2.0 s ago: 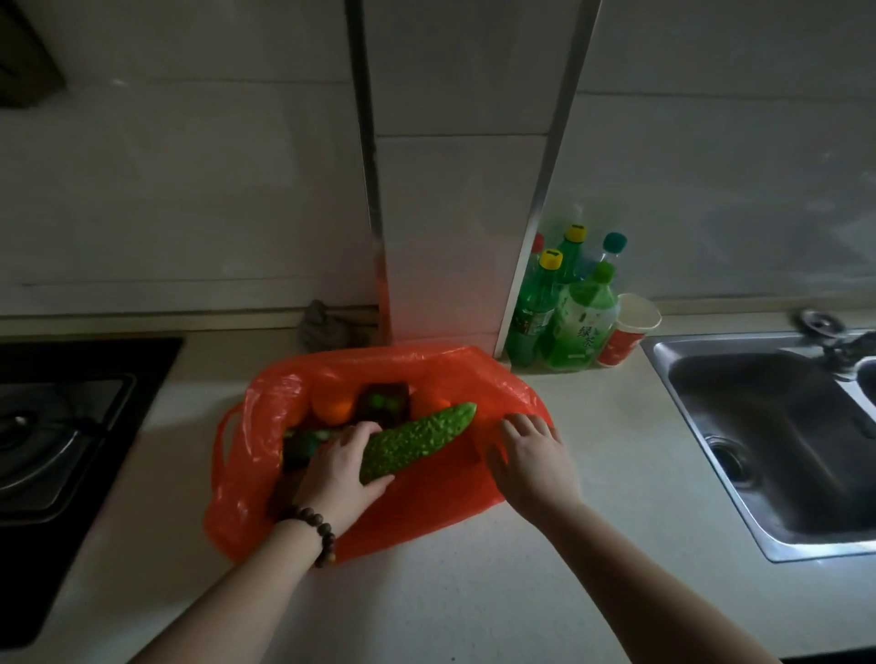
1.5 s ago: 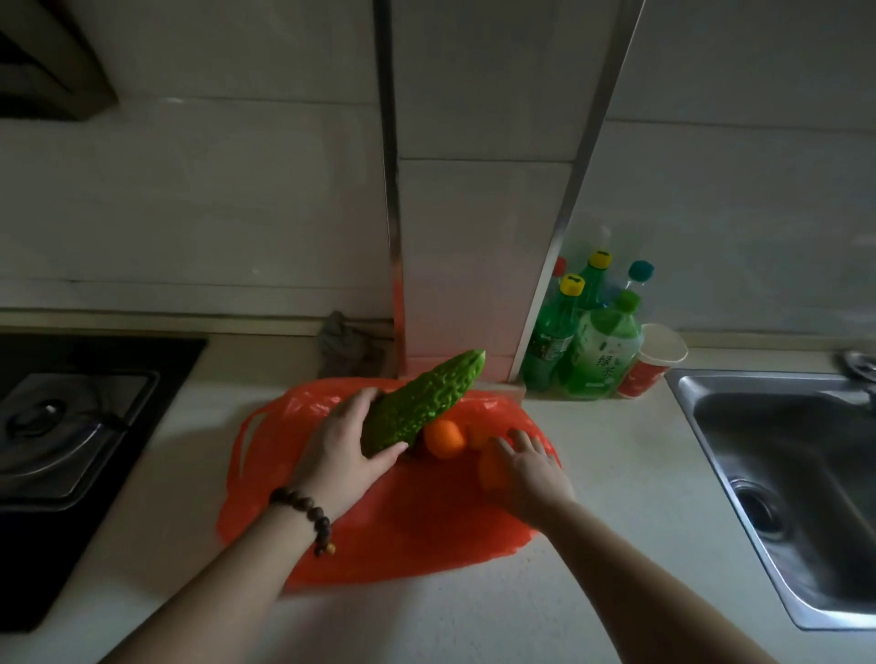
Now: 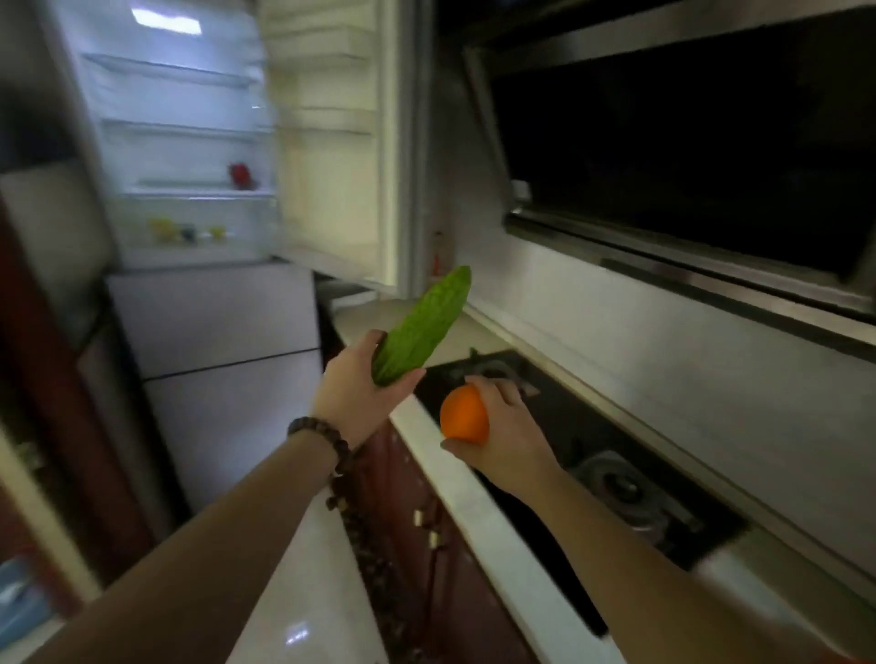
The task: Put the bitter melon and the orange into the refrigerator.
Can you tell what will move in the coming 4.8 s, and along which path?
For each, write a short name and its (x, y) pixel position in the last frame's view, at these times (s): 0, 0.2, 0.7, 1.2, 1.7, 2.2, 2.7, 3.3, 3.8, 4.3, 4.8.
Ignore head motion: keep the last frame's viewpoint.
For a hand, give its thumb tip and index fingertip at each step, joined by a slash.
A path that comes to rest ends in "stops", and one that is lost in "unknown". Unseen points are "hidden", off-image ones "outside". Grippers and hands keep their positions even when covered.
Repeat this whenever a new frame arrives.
green bitter melon: (386, 367) (266, 350) (193, 265) (175, 222) (146, 184) (165, 158) (192, 161) (195, 172) (196, 173) (186, 165) (186, 165)
orange: (467, 415) (367, 378) (294, 277) (263, 226) (211, 177) (221, 164) (237, 161) (241, 163) (235, 168) (214, 162) (192, 170)
left hand: (424, 368)/(397, 344) (304, 349)/(278, 335) (221, 266)/(195, 265) (197, 222)/(180, 223) (163, 191)/(157, 181) (187, 167)/(179, 155) (211, 167)/(206, 157) (210, 179)/(208, 168) (210, 177)/(206, 164) (187, 168)/(181, 154) (163, 180)/(155, 166)
right hand: (439, 440)/(465, 373) (344, 404)/(366, 342) (281, 296)/(291, 256) (254, 242)/(259, 211) (202, 191)/(209, 162) (215, 176)/(224, 151) (232, 172)/(240, 151) (237, 176)/(244, 157) (233, 181)/(237, 160) (215, 175)/(214, 154) (196, 177)/(194, 163)

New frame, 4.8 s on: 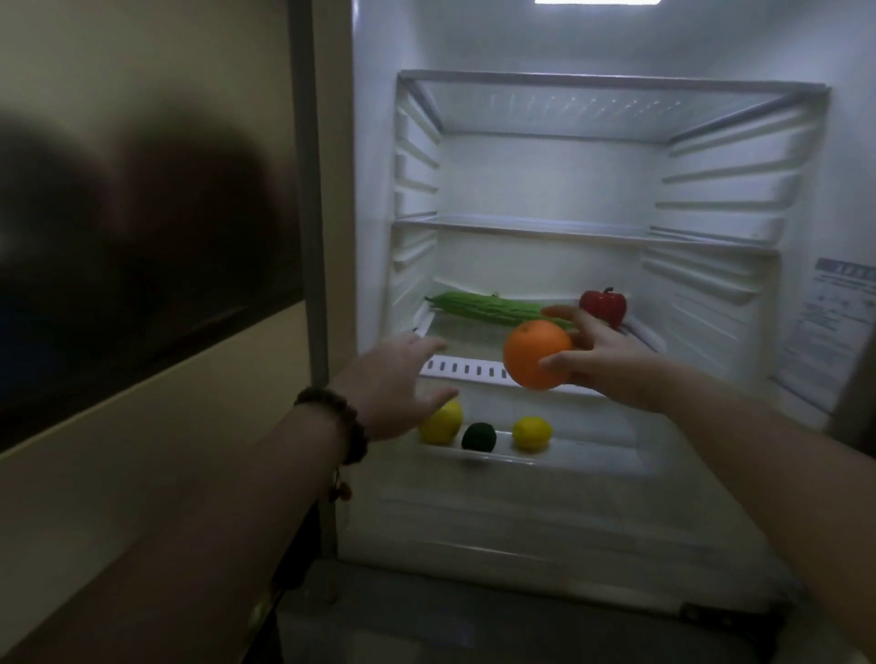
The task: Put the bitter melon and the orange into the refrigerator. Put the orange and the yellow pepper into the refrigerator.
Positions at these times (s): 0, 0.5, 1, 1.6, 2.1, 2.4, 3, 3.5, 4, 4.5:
orange: (538, 355) (447, 439) (425, 442) (416, 453) stops
left hand: (459, 385)/(450, 335) (442, 466)/(421, 439) (443, 470)/(424, 435) (441, 478)/(422, 429) (479, 556)/(463, 455) outside/(730, 596) unknown
right hand: (537, 368)/(536, 320) (451, 451)/(440, 410) (436, 437)/(436, 420) (462, 406)/(469, 389) (606, 568)/(624, 499) outside unknown

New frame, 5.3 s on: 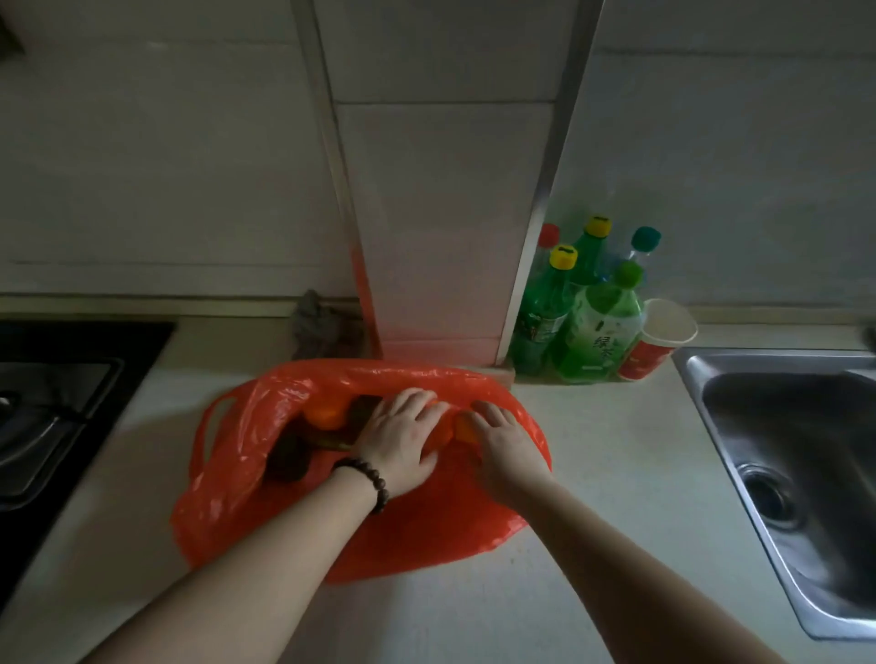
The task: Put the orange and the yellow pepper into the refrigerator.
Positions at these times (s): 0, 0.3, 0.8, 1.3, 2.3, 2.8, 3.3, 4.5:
orange: (437, 429) (434, 422) (422, 408) (152, 474) hidden hidden hidden hidden
yellow pepper: (467, 427) (469, 421) (470, 405) (267, 453) hidden hidden hidden hidden
left hand: (439, 444)/(448, 395) (440, 445)/(446, 381) (444, 425)/(427, 369) (199, 500)/(141, 416) unknown
right hand: (463, 437)/(459, 399) (467, 433)/(462, 391) (457, 417)/(468, 372) (237, 489)/(265, 414) unknown

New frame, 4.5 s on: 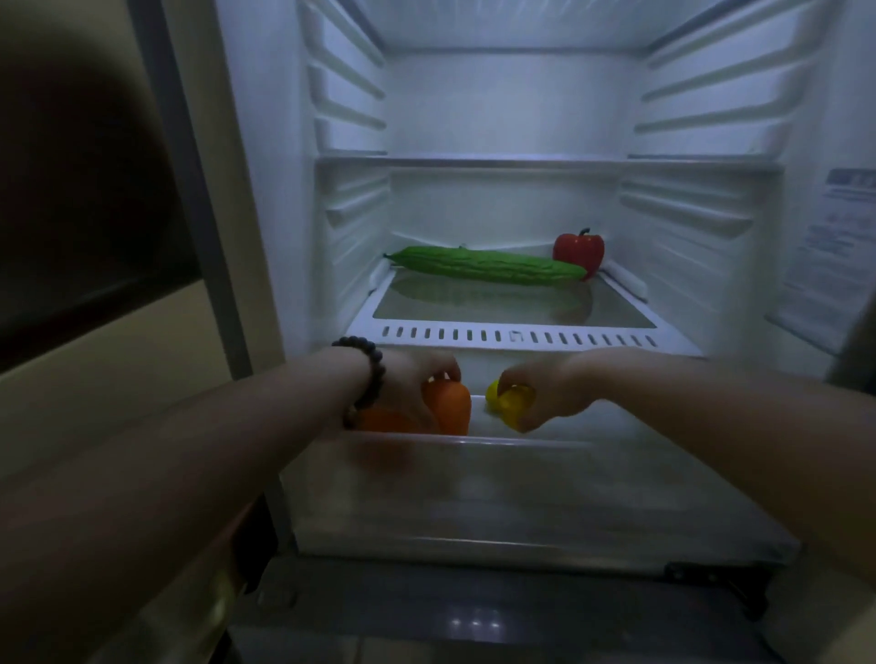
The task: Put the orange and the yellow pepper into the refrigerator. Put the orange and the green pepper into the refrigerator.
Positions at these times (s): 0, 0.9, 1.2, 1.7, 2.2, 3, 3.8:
yellow pepper: (516, 405) (486, 418) (486, 418) (486, 418) (486, 418) hidden hidden
left hand: (440, 430)/(460, 378) (460, 413)/(452, 362) (477, 395)/(450, 337) outside/(407, 656) unknown
right hand: (517, 427)/(497, 390) (488, 429)/(473, 382) (486, 378)/(481, 334) outside unknown

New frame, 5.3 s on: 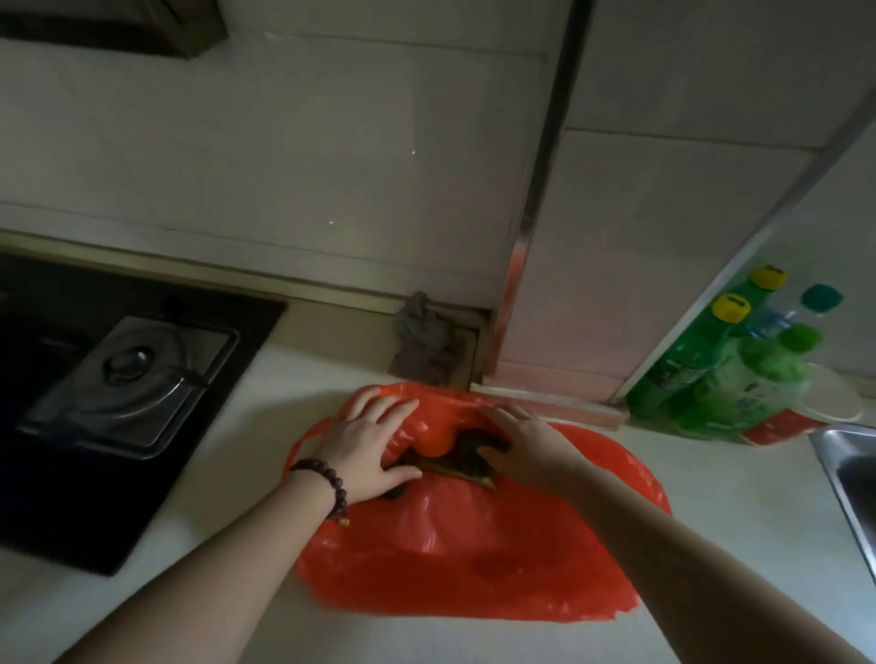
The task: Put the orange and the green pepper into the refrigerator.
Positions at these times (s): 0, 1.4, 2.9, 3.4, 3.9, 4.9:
orange: (434, 438) (445, 465) outside hidden hidden hidden
green bell pepper: (475, 453) (488, 515) outside hidden hidden hidden
left hand: (421, 467)/(415, 394) (446, 506)/(454, 425) outside unknown
right hand: (482, 448)/(478, 400) (490, 546)/(467, 466) outside unknown

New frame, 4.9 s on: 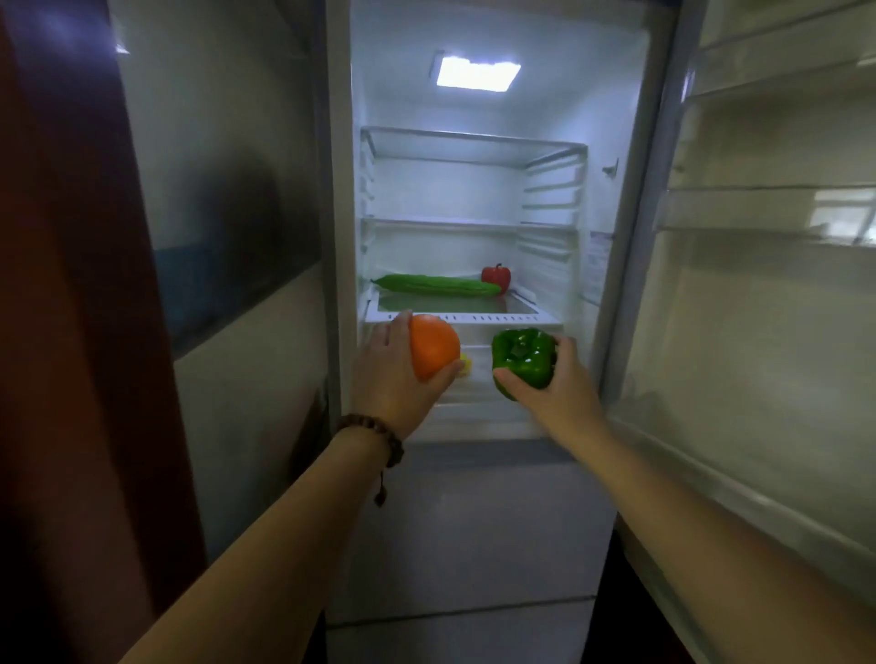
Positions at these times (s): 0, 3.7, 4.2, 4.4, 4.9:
orange: (430, 348) (501, 358) (490, 360) stops
green bell pepper: (524, 360) (506, 283) stops
left hand: (463, 361)/(411, 309) (512, 330)/(505, 323) (504, 339)/(494, 319) (533, 367)/(526, 338) (819, 521)/(799, 454)
right hand: (494, 372)/(533, 343) (494, 347)/(514, 358) (505, 352)/(515, 342) (545, 365)/(558, 359) (827, 510)/(835, 493)

